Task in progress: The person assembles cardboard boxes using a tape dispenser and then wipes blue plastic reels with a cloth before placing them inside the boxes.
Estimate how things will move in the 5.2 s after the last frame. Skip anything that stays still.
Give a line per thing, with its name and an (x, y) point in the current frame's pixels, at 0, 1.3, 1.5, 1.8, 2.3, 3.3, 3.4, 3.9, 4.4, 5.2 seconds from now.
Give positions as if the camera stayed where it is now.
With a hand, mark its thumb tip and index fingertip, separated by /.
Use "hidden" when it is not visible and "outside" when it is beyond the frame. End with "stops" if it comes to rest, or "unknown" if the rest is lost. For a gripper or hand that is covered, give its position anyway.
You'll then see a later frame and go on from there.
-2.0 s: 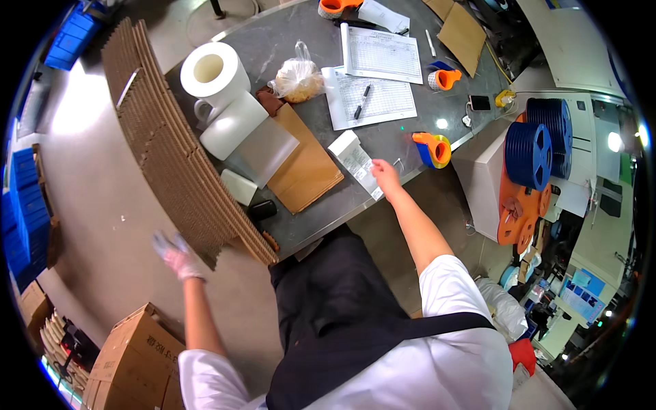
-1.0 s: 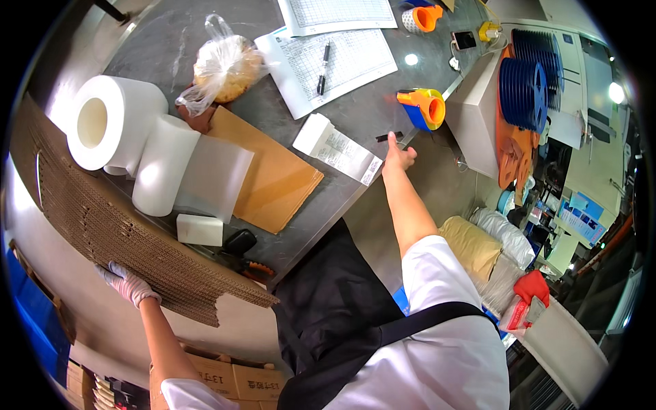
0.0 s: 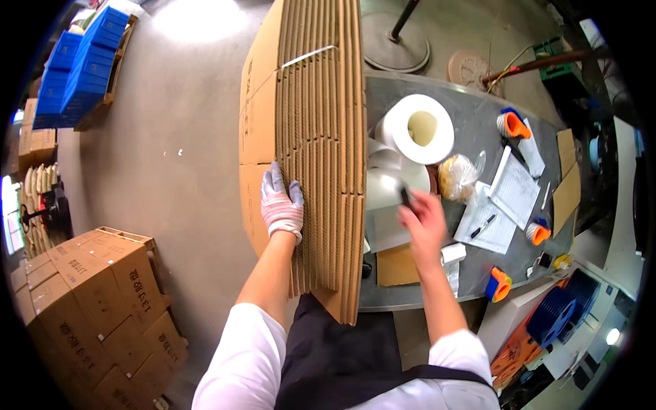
small black knife: (405, 196) (335, 46) outside (328, 60) (454, 260) hidden hidden hidden hidden hidden
brown cardboard box: (257, 143) (257, 143) (257, 143) (257, 143) (257, 143) (212, 154) (198, 159) (252, 272) (316, 366) (351, 397)
left hand: (294, 185)/(273, 164) (311, 186)/(290, 163) (310, 185)/(287, 162) (309, 184)/(286, 161) (298, 177)/(279, 155) (209, 223)/(196, 206) (196, 222)/(193, 212) (280, 360)/(270, 349) outside/(351, 407) (283, 399)/(273, 398)
right hand: (405, 212)/(411, 195) (345, 43)/(345, 46) outside (338, 71)/(343, 75) (452, 269)/(451, 268) (403, 317)/(404, 310) (396, 320)/(398, 314) (372, 319)/(370, 312) (312, 362)/(309, 341) (446, 379)/(441, 373)

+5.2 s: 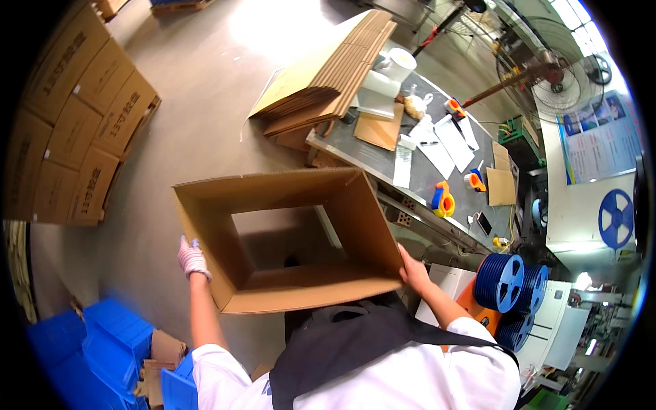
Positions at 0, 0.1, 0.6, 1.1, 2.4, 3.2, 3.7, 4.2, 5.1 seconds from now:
blue and orange tape dispenser: (442, 199) (442, 199) (442, 199) (443, 204) (374, 231) (327, 235) (315, 231) (313, 233) (429, 309)
brown cardboard box: (290, 242) (311, 240) (316, 248) (325, 246) (327, 247) (327, 245) (330, 248) (336, 254) (325, 255)
left hand: (192, 240)/(180, 234) (220, 222)/(210, 216) (296, 243)/(284, 233) (273, 262)/(269, 249) (282, 202)/(277, 200) (301, 216)/(309, 223) (288, 209)/(285, 212) (277, 210)/(271, 216) (317, 213)/(311, 195)
right hand: (402, 269)/(400, 244) (407, 287)/(409, 262) (377, 251)/(372, 255) (436, 215)/(441, 216) (388, 232)/(390, 236) (345, 238)/(345, 242) (331, 242)/(334, 241) (326, 247)/(332, 245) (435, 322)/(441, 321)

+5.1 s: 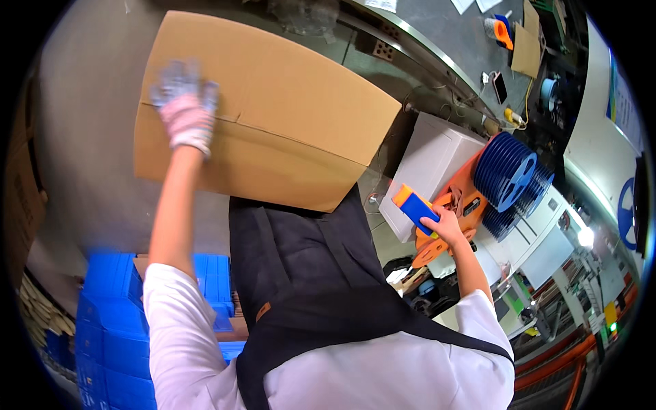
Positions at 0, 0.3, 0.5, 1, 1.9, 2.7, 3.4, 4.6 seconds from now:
blue and orange tape dispenser: (416, 209) (412, 196) (374, 175) (387, 142) (468, 367) (210, 186) (184, 64) hidden
brown cardboard box: (261, 118) (251, 122) (248, 127) (244, 121) (414, 137) (359, 129) stops
left hand: (214, 83)/(195, 57) (313, 131)/(312, 100) (309, 133)/(310, 102) (301, 128)/(304, 100) (202, 161)/(198, 137) (79, 106)/(85, 102) unknown
right hand: (422, 222)/(430, 215) (417, 210)/(424, 200) (374, 182)/(383, 177) (372, 144)/(371, 148) (442, 364)/(455, 355) (226, 203)/(221, 193) (212, 58)/(199, 81) unknown

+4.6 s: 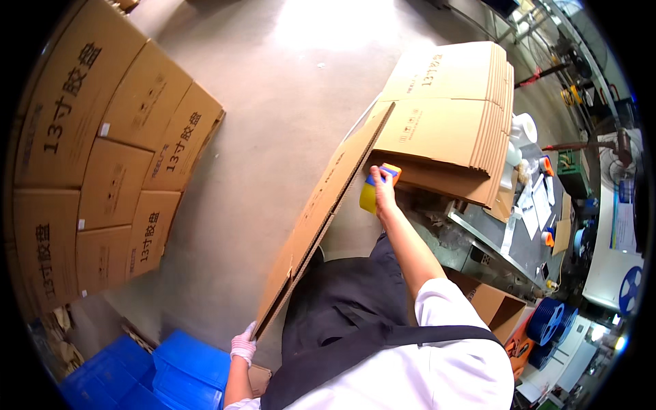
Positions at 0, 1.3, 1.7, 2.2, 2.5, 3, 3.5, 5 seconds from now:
blue and orange tape dispenser: (378, 187) (435, 234) (382, 225) (388, 219) (429, 159) (359, 223) (312, 219) (304, 223)
brown cardboard box: (323, 210) (312, 224) (311, 230) (311, 228) (321, 213) (326, 227) (333, 224) (344, 232)
left hand: (253, 340)/(254, 323) (210, 249)/(198, 235) (270, 243)/(260, 222) (218, 265)/(217, 257) (254, 216)/(250, 209) (244, 190)/(241, 188) (248, 185)/(233, 185) (253, 190)/(244, 183)
right hand: (373, 168)/(377, 170) (411, 258)/(425, 228) (351, 247)/(363, 233) (396, 238)/(396, 216) (455, 154)/(450, 142) (366, 230)/(369, 215) (324, 212)/(328, 216) (311, 231)/(320, 222)

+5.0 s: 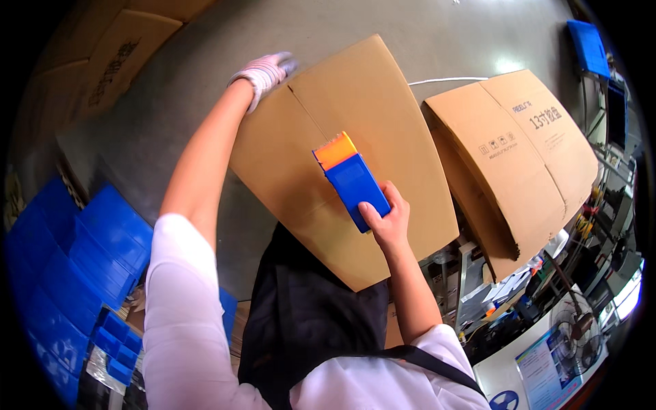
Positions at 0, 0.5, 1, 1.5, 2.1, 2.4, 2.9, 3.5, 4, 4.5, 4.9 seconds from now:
blue and orange tape dispenser: (351, 180) (433, 317) (396, 268) (492, 209) (595, 105) (519, 100) (417, 252) (422, 228) (552, 110) (553, 77) (543, 162)
brown cardboard box: (346, 164) (352, 174) (350, 174) (364, 144) hidden outside stops
brown cardboard box: (515, 149) (515, 149) (515, 149) (515, 149) (515, 149) (515, 149) (515, 149) (540, 128) (492, 21) (439, 20) (420, 35)
left hand: (295, 71)/(284, 51) (300, 63)/(296, 39) (298, 57)/(291, 34) (287, 17)/(271, 13) unknown
right hand: (358, 205)/(371, 193) (433, 327)/(440, 325) (396, 270)/(403, 273) (409, 233)/(414, 235) (593, 94)/(590, 102) (522, 111)/(515, 110) (417, 258)/(410, 260) (422, 233)/(417, 239) (554, 110)/(553, 108) (547, 59)/(542, 72) (527, 140)/(541, 148)

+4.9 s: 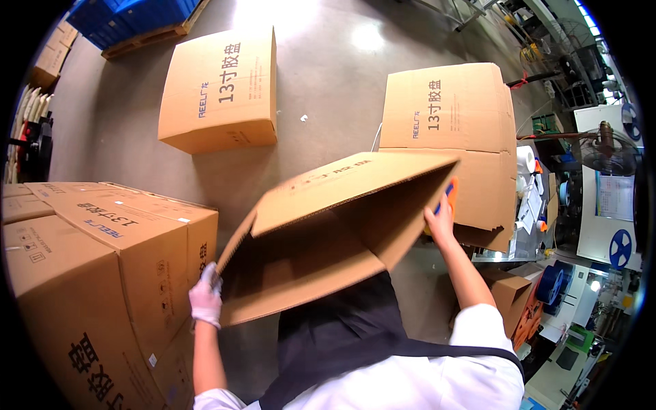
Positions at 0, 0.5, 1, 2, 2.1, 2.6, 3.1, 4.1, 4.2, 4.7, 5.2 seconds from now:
blue and orange tape dispenser: (447, 200) (418, 227) (377, 226) (340, 226) (329, 222) (336, 220) (311, 213) (457, 269) (450, 269) (410, 246) hidden
brown cardboard box: (328, 236) (322, 224) (319, 225) (329, 220) (329, 218) (326, 216) (334, 218) (321, 225) (319, 228) (314, 224) (346, 176)
left hand: (219, 279)/(211, 264) (276, 211)/(274, 187) (239, 243)/(234, 227) (266, 187)/(255, 179) (269, 186)/(256, 176) (309, 200)/(321, 211) (244, 177)/(239, 184) (310, 189)/(304, 168) (322, 196)/(318, 175) (279, 186)/(265, 168) (234, 135)/(219, 134)
right hand: (426, 209)/(439, 190) (386, 241)/(403, 233) (384, 251)/(375, 243) (366, 219)/(357, 210) (348, 215)/(347, 216) (355, 215)/(353, 217) (322, 217)/(330, 212) (464, 273)/(471, 269) (457, 273)/(463, 269) (400, 248)/(405, 248) (485, 230)/(477, 222)

